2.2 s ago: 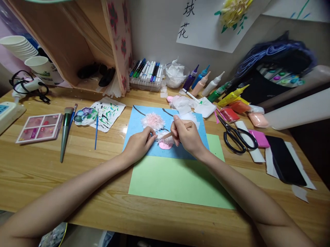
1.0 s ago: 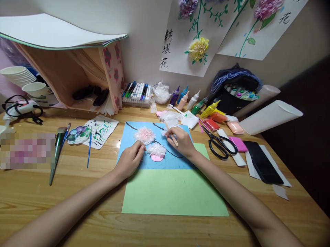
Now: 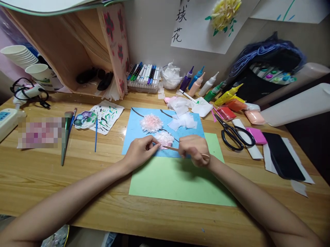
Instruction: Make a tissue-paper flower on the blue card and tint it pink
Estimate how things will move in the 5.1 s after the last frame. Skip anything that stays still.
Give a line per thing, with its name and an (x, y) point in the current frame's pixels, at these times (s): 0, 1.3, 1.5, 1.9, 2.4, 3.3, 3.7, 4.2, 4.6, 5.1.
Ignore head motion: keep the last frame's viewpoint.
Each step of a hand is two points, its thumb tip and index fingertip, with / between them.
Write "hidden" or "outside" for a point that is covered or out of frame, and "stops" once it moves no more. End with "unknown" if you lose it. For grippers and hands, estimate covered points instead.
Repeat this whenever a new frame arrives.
wooden sculpting stick: (185, 152) (175, 137) (176, 142) (172, 130) (189, 119) (179, 137) (182, 151) (175, 149) (174, 147) (168, 133)
small white tissue square: hidden hidden hidden hidden (174, 122) (164, 144) (164, 145) (162, 145) (160, 144) (160, 142)
left hand: (159, 145)/(158, 146) (157, 140)/(155, 141) (157, 140)/(155, 141) (157, 140)/(156, 141) (156, 138)/(154, 142) (158, 148)/(159, 148) (156, 143)/(155, 144) stops
right hand: (190, 146)/(186, 162) (170, 123)/(174, 145) (172, 130)/(175, 150) (169, 113)/(173, 134) (181, 121)/(184, 122) (176, 141)/(174, 143) (182, 144)/(182, 160) (175, 145)/(176, 157) (175, 140)/(176, 156) (163, 119)/(170, 140)

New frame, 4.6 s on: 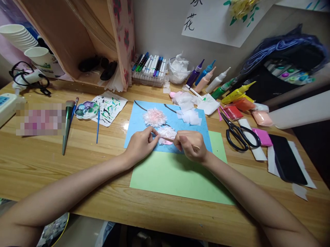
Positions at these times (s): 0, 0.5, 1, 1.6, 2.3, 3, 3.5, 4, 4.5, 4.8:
wooden sculpting stick: (179, 143) (174, 128) (177, 141) (172, 127) (172, 130) (172, 128) (196, 110) (197, 121) (188, 139) (182, 142)
small white tissue square: hidden hidden hidden hidden hidden hidden hidden (189, 116) (176, 147) (171, 147)
left hand: (158, 137)/(157, 137) (159, 138)/(157, 138) (159, 137)/(157, 138) (158, 137)/(156, 138) (158, 137)/(156, 138) (158, 136)/(157, 139) (158, 134)/(155, 138) (153, 129)/(154, 136) (165, 149)/(164, 138) (167, 149)/(166, 142)
right hand: (181, 136)/(180, 152) (169, 113)/(174, 136) (173, 130)/(178, 150) (167, 109)/(173, 133) (164, 112)/(171, 135) (164, 110)/(171, 134) (194, 92)/(191, 115) (194, 122)/(192, 121) (183, 146)/(185, 145) (177, 148)/(178, 148)

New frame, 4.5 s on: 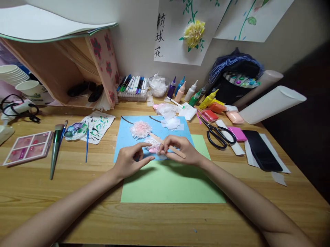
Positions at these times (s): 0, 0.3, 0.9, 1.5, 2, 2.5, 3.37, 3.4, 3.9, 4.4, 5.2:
wooden sculpting stick: (168, 145) (165, 149) (163, 146) (169, 159) (166, 156) (155, 134) (154, 137) (153, 135) (172, 123) (189, 139) (177, 120)
small white tissue square: (159, 154) (156, 155) (154, 153) (154, 149) (153, 149) (151, 145) hidden hidden hidden hidden hidden
left hand: (152, 158)/(151, 148) (153, 158)/(153, 152) (153, 158)/(151, 160) (149, 151)/(146, 153) (146, 146)/(142, 154) (145, 145)/(141, 154) (145, 146)/(142, 154) (145, 146)/(142, 154) (144, 146)/(140, 155) (143, 146)/(139, 155) (158, 132)/(158, 132)
right hand: (165, 152)/(166, 152) (161, 155)/(162, 156) (160, 155)/(161, 153) (171, 159)/(170, 169) (164, 155)/(165, 164) (146, 120)/(154, 138) (143, 125)/(156, 143) (142, 123)/(154, 141) (168, 111)/(171, 130) (189, 130)/(189, 145) (176, 120)/(174, 120)

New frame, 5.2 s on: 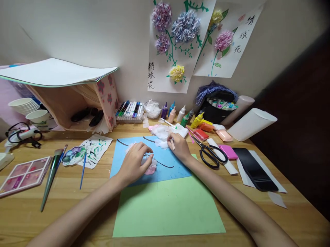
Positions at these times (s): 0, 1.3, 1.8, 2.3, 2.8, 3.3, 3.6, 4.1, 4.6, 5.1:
wooden sculpting stick: (171, 141) (165, 160) (176, 173) (175, 170) (171, 165) (167, 158) (178, 158) (170, 171) (171, 173) (175, 171)
small white tissue square: (164, 143) (155, 167) (155, 167) (154, 165) (152, 164) (151, 162) hidden hidden hidden hidden
left hand: (152, 155)/(152, 155) (153, 177)/(158, 172) (152, 175)/(156, 170) (151, 169)/(152, 166) (142, 159)/(143, 159) (139, 157)/(140, 157) (141, 158)/(143, 159) (146, 164)/(146, 166) stops
right hand: (170, 141)/(168, 141) (162, 165)/(161, 164) (180, 167)/(179, 182) (176, 165)/(174, 179) (170, 156)/(171, 173) (163, 146)/(170, 166) (175, 151)/(177, 166) (168, 171)/(169, 178) (172, 170)/(172, 183) (179, 165)/(178, 181)

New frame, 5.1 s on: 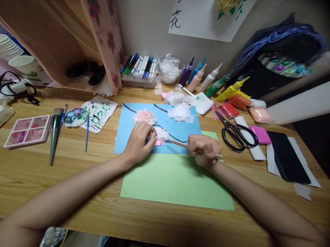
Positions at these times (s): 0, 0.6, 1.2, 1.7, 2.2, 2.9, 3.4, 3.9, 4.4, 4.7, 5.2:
wooden sculpting stick: (194, 149) (186, 147) (184, 140) (179, 131) (186, 135) (179, 125) (179, 130) (181, 131) (172, 124) (169, 124) (198, 127)
left hand: (154, 133)/(155, 137) (154, 133)/(154, 138) (151, 150)/(147, 155) (151, 150)/(147, 156) (150, 150)/(147, 156) (150, 150)/(147, 155) (150, 150)/(147, 155) (151, 150)/(146, 156) (151, 150)/(147, 156) (150, 150)/(146, 156) (143, 151)/(137, 156)
right hand: (204, 143)/(195, 159) (188, 141)/(186, 156) (188, 131)/(183, 148) (176, 117)/(182, 140) (186, 122)/(188, 144) (172, 108)/(178, 132) (176, 115)/(179, 138) (180, 115)/(183, 140) (164, 108)/(171, 130) (159, 108)/(171, 129) (200, 118)/(193, 133)

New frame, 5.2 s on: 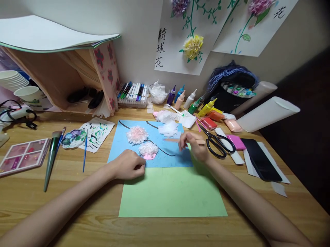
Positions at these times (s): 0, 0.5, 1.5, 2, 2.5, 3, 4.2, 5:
wooden sculpting stick: (185, 141) (171, 153) (180, 133) (171, 133) (163, 147) (172, 150) (167, 158) (155, 142)
small white tissue square: hidden hidden hidden (164, 134) (154, 160) (152, 159) (146, 154) (143, 151)
left hand: (140, 166)/(135, 171) (140, 167)/(135, 172) (139, 167)/(134, 172) (134, 165)/(129, 172) (147, 161)/(141, 159) (146, 157)/(145, 158) (140, 152)/(138, 153) (129, 157)/(126, 163)
right hand: (185, 133)/(182, 146) (168, 146)/(171, 161) (179, 122)/(178, 138) (169, 134)/(167, 135) (164, 153)/(162, 153) (174, 147)/(170, 159) (168, 153)/(168, 167) (146, 132)/(157, 148)

